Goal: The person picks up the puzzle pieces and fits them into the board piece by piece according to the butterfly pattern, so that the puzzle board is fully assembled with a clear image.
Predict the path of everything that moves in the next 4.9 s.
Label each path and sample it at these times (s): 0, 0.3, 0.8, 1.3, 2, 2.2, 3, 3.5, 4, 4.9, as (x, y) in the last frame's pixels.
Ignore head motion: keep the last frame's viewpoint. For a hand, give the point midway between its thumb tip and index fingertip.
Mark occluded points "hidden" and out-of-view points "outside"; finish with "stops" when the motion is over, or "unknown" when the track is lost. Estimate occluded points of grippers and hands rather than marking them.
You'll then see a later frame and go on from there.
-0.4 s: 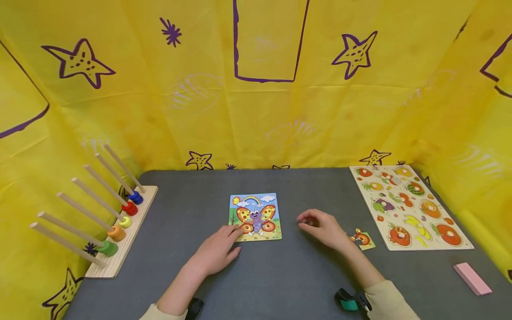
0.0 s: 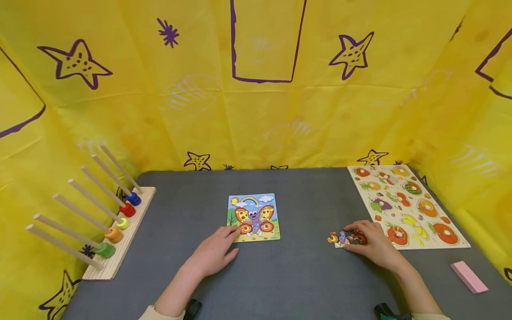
jigsaw piece with purple butterfly body: (339, 239) (336, 237) (294, 232) (252, 228) (249, 230) (249, 230) (252, 231) stops
jigsaw piece with orange wing: (360, 237) (360, 237) (360, 237) (360, 237) (360, 237) (360, 237) (360, 237) (360, 237) (353, 237) (325, 236)
left hand: (236, 243) (236, 241) (236, 240) (237, 240) (238, 242) (238, 242) (247, 243) (249, 244) stops
right hand: (342, 240) (341, 239) (299, 230) (258, 225) (254, 227) (253, 227) (254, 232) (303, 232) (345, 234) (321, 229)

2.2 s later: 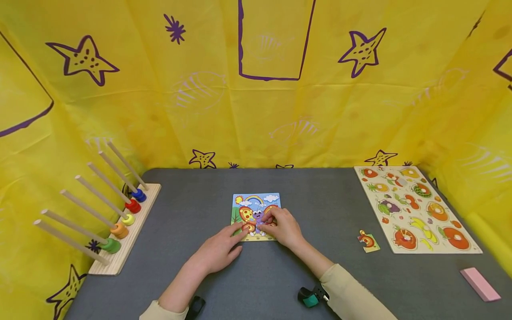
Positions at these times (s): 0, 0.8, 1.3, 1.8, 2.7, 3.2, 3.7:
jigsaw piece with orange wing: (368, 241) (368, 241) (368, 241) (359, 240) (330, 237) (275, 228) (273, 228)
left hand: (242, 241) (251, 242) (253, 243) (253, 244) (255, 244) stops
right hand: (258, 227) (258, 232) (308, 233) (351, 236) (326, 230) (279, 225) (272, 225)

